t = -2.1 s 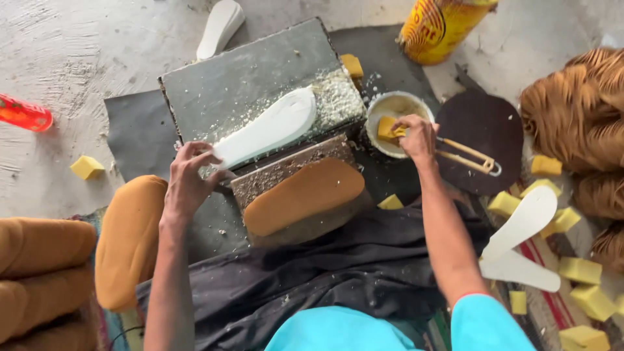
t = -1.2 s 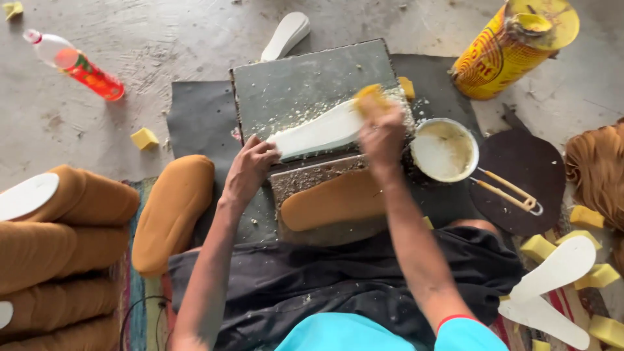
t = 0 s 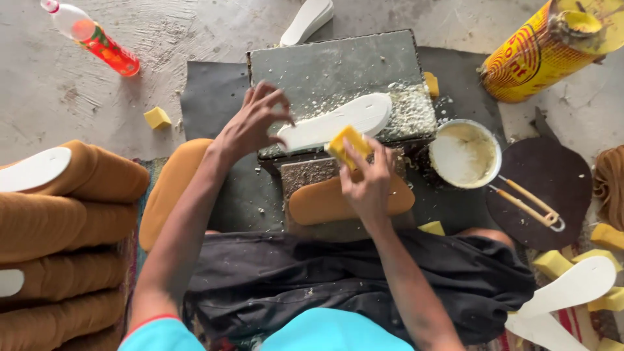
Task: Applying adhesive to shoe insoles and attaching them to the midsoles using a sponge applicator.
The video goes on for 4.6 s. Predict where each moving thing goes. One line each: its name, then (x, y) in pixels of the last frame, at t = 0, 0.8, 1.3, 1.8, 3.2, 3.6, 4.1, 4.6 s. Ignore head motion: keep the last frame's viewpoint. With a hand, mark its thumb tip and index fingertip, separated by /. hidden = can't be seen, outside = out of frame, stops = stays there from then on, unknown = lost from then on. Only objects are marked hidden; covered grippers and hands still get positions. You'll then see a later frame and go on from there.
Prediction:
yellow glue-stained sponge: (349, 147) (406, 88) (388, 93) (388, 117) stops
white insole: (334, 121) (334, 121) (313, 121) (298, 209) (351, 199) (352, 197) (353, 196) (349, 217)
left hand: (285, 151)/(294, 124) (291, 144)/(292, 143) (246, 145)/(247, 137) (223, 242)/(222, 231) (309, 204)/(294, 187) (309, 203)/(294, 187) (308, 203)/(314, 178) (340, 238)/(314, 204)
right hand: (345, 166)/(346, 139) (401, 99)/(401, 84) (384, 109)/(395, 94) (364, 182)/(367, 162) (395, 207)/(391, 205) (367, 209)/(366, 190) (364, 210)/(366, 189) (356, 236)/(351, 217)

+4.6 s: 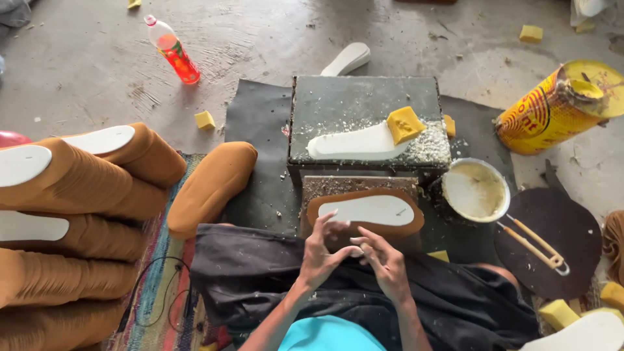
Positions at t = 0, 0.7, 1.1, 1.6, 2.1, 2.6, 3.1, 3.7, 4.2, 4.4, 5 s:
left hand: (354, 246)/(333, 211) (361, 255)/(340, 220) (349, 242)/(334, 218) (377, 269)/(368, 231) (390, 285)/(373, 229) (376, 270)/(365, 233) (337, 278)/(338, 268) (318, 250)/(346, 255) (299, 247)/(356, 258) (309, 247)/(357, 258) (338, 259)/(353, 260)
right hand: (369, 246)/(365, 230) (366, 259)/(364, 250) (377, 251)/(372, 248) (390, 245)/(390, 232) (401, 248)/(398, 240) (390, 253)/(383, 252) (393, 248)/(383, 244) (352, 266)/(353, 254) (361, 258)/(359, 253) (367, 256)/(362, 250) (378, 250)/(369, 250)

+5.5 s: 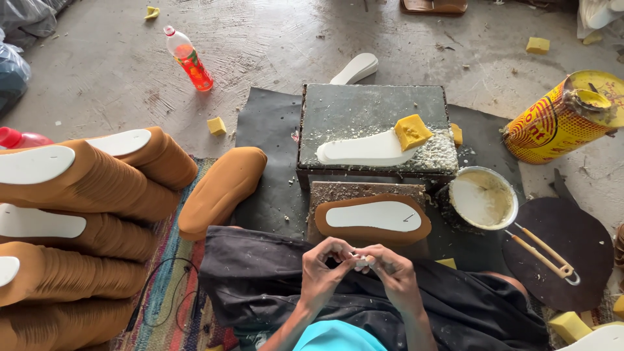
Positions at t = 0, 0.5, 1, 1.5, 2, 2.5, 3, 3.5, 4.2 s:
left hand: (359, 262)/(353, 247) (357, 263)/(344, 234) (355, 261)/(346, 244) (355, 261)/(358, 247) (352, 255)/(359, 235) (337, 246)/(366, 235) (373, 230)/(376, 209) (364, 227)/(370, 197) (304, 207)/(317, 180)
right hand: (371, 260)/(361, 252) (361, 270)/(348, 259) (362, 264)/(359, 261) (362, 267)/(366, 263) (370, 259)/(364, 246) (386, 249)/(384, 237) (386, 249)/(375, 240) (379, 283)/(367, 239) (350, 294)/(338, 235)

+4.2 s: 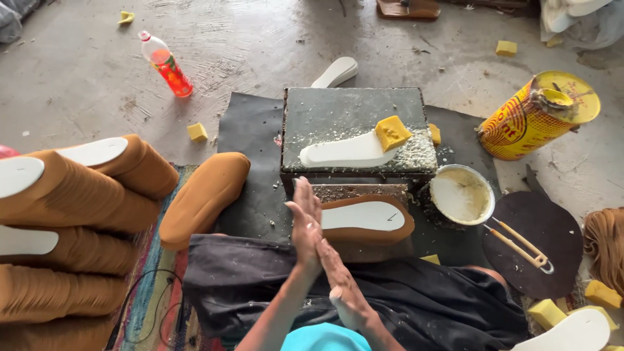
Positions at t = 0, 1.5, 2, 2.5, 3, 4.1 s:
left hand: (287, 206)/(299, 180) (303, 211)/(319, 210) (294, 206)/(301, 221) (305, 211)/(318, 203) (294, 211)/(297, 213) (289, 217)/(289, 208)
right hand: (335, 289)/(321, 233) (311, 256)/(311, 216) (305, 275)/(296, 229) (313, 269)/(309, 220) (336, 263)/(308, 226) (318, 245)/(316, 238)

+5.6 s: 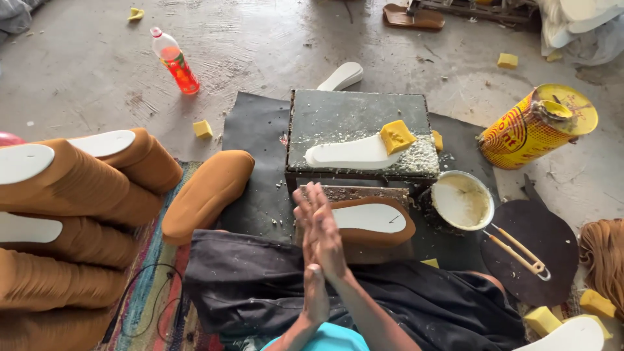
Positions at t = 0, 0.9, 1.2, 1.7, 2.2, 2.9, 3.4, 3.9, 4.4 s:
left hand: (311, 270)/(322, 234) (306, 254)/(296, 209) (263, 195)/(254, 166) (289, 216)/(288, 191) (281, 198)/(287, 177) (321, 234)/(331, 203) (321, 233)/(332, 201) (349, 300)/(318, 246) (344, 350)/(318, 303)
right hand: (323, 214)/(315, 185) (326, 237)/(310, 197) (318, 279)/(293, 228) (330, 280)/(315, 212) (310, 310)/(302, 233) (342, 277)/(323, 211) (342, 251)/(331, 205) (341, 259)/(321, 211) (330, 242)/(309, 200)

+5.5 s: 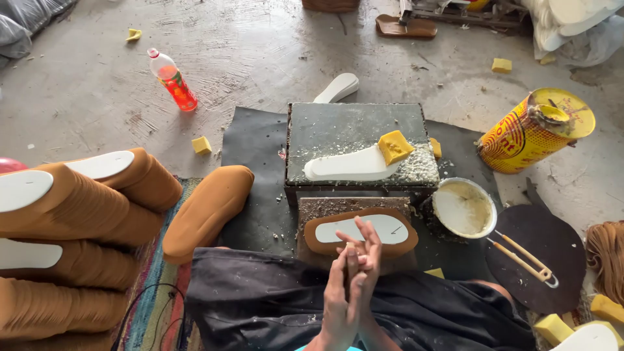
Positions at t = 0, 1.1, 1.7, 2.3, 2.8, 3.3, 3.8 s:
thin black cable: (154, 313) (154, 313) (154, 313) (154, 313) (154, 313) outside outside
left hand: (345, 259)/(346, 242) (326, 252)/(336, 268) (316, 258)/(324, 271) (253, 296)/(246, 290) (176, 347)/(165, 342) (173, 336)/(161, 335) (207, 309)/(201, 292)
right hand: (346, 255)/(358, 226) (331, 258)/(343, 244) (315, 271)/(322, 262) (415, 266)/(412, 271) (407, 264)/(412, 274) (409, 280)/(415, 286) (282, 345)/(285, 333)

